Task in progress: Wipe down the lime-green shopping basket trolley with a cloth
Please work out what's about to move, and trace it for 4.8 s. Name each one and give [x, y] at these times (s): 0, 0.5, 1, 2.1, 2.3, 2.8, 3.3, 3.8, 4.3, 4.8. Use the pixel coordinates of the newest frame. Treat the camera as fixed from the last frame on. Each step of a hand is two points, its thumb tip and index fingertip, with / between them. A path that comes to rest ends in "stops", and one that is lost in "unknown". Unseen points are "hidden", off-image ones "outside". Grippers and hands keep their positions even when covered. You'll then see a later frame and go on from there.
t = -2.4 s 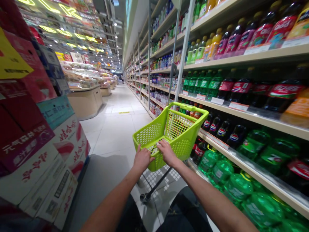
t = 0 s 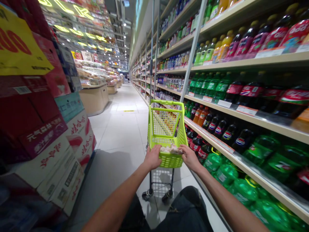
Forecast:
beige wiping cloth: [174, 150] [170, 150] [166, 151] [165, 149] [170, 151] [179, 151] [189, 149] [189, 149] [183, 150] [171, 151]
left hand: [160, 159]/[162, 146] [163, 152]/[162, 151] [164, 150]/[163, 149] [149, 158]/[155, 148] [147, 158]/[155, 148] [150, 161]/[159, 151] [150, 162]/[158, 151] [154, 161]/[160, 151] [159, 163]/[166, 153] [157, 165]/[164, 154]
right hand: [182, 154]/[175, 150] [177, 145]/[178, 143] [166, 153]/[166, 146] [163, 155]/[160, 148] [172, 156]/[167, 149] [180, 157]/[176, 147] [188, 156]/[185, 147] [189, 156]/[186, 147] [185, 157]/[181, 149] [175, 158]/[170, 150]

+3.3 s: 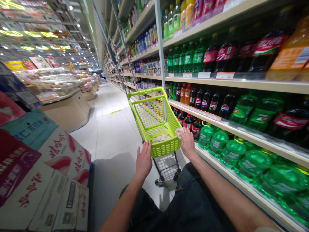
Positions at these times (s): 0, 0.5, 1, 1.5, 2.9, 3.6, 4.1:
beige wiping cloth: [180, 132] [179, 132] [174, 135] [163, 139] [178, 132] [163, 141] [174, 135]
left hand: [145, 157]/[151, 144] [148, 155]/[152, 144] [154, 155]/[158, 143] [152, 158]/[157, 145] [152, 158]/[157, 144] [151, 158]/[157, 145] [152, 144]/[153, 145]
right hand: [180, 139]/[176, 131] [181, 138]/[176, 131] [178, 141]/[173, 134] [168, 145]/[161, 139] [181, 138]/[175, 133] [167, 147]/[159, 141] [177, 141]/[170, 134]

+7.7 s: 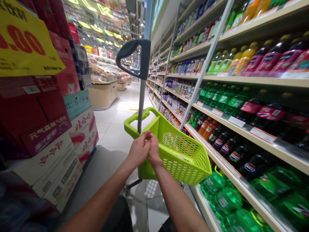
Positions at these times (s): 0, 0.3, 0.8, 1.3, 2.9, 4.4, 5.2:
beige wiping cloth: hidden [171, 153] [159, 147] [148, 141] [208, 170] [188, 161] [151, 127]
left hand: [150, 140]/[153, 134] [145, 142]/[151, 137] [133, 137]/[137, 125] [130, 136]/[138, 130] [159, 159]/[163, 146] [160, 161]/[164, 148] [130, 137]/[138, 129]
right hand: [147, 141]/[145, 135] [171, 156]/[167, 149] [161, 153]/[156, 145] [150, 148]/[146, 141] [207, 173]/[206, 164] [188, 170]/[186, 158] [152, 132]/[148, 125]

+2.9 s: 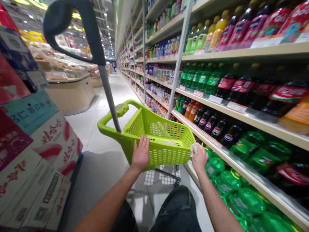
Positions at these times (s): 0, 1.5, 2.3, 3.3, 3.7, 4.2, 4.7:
beige wiping cloth: [195, 150] [176, 146] [129, 122] [103, 96] [127, 150] [131, 146] [146, 152]
left hand: [147, 152]/[149, 138] [148, 154]/[150, 140] [110, 138]/[117, 126] [105, 142]/[117, 128] [106, 143]/[116, 129] [109, 145]/[116, 130] [146, 159]/[147, 156]
right hand: [194, 152]/[193, 145] [177, 154]/[173, 144] [132, 128]/[125, 121] [110, 108]/[100, 105] [125, 161]/[121, 158] [129, 153]/[123, 150] [150, 153]/[147, 147]

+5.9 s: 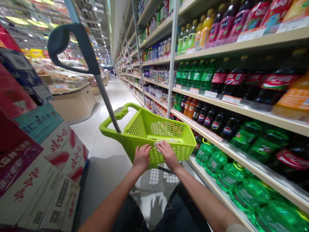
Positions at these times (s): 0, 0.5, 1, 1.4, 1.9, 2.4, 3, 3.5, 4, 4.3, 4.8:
beige wiping cloth: [159, 144] [170, 149] [179, 154] [189, 156] [190, 155] [174, 148] [149, 145] [131, 151] [148, 138] [127, 134] [156, 140]
left hand: [146, 156]/[152, 148] [160, 158]/[165, 149] [167, 160]/[172, 151] [170, 161]/[176, 153] [166, 160]/[172, 151] [153, 158]/[158, 148] [136, 159]/[141, 147] [118, 158]/[122, 144] [116, 142]/[117, 131] [117, 141]/[120, 132] [118, 139]/[118, 134]
right hand: [163, 153]/[157, 148] [172, 157]/[166, 153] [181, 160]/[175, 156] [192, 162]/[184, 156] [193, 160]/[187, 153] [178, 155]/[172, 147] [151, 153]/[144, 150] [132, 153]/[125, 151] [149, 141]/[142, 134] [128, 140]/[122, 134] [160, 142]/[154, 137]

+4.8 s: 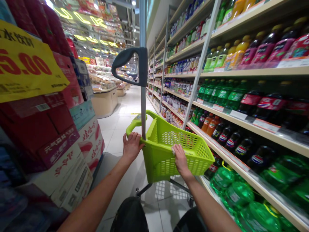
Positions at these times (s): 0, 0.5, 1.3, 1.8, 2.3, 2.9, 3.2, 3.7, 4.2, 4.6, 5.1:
lime-green shopping trolley: [170, 150] [163, 139] [151, 139] stops
beige wiping cloth: [174, 150] [157, 139] [169, 136] [140, 132] [156, 131] [162, 131] [127, 126] [132, 128] [144, 128] [158, 132] [152, 130]
left hand: [142, 142]/[142, 137] [150, 146]/[152, 141] [147, 135]/[145, 129] [146, 138]/[148, 133] [162, 140]/[163, 131] [159, 140]/[164, 136] [128, 131]/[131, 127] [133, 134]/[136, 130] [145, 131]/[146, 126] [157, 136]/[159, 131] [152, 134]/[154, 129]
right hand: [178, 153]/[172, 146] [160, 144]/[155, 137] [174, 139]/[169, 134] [171, 139]/[166, 133] [168, 127]/[167, 120] [164, 135]/[165, 126] [171, 137]/[170, 130] [172, 137]/[172, 130] [171, 137]/[172, 128] [174, 137]/[176, 127] [177, 136]/[179, 126]

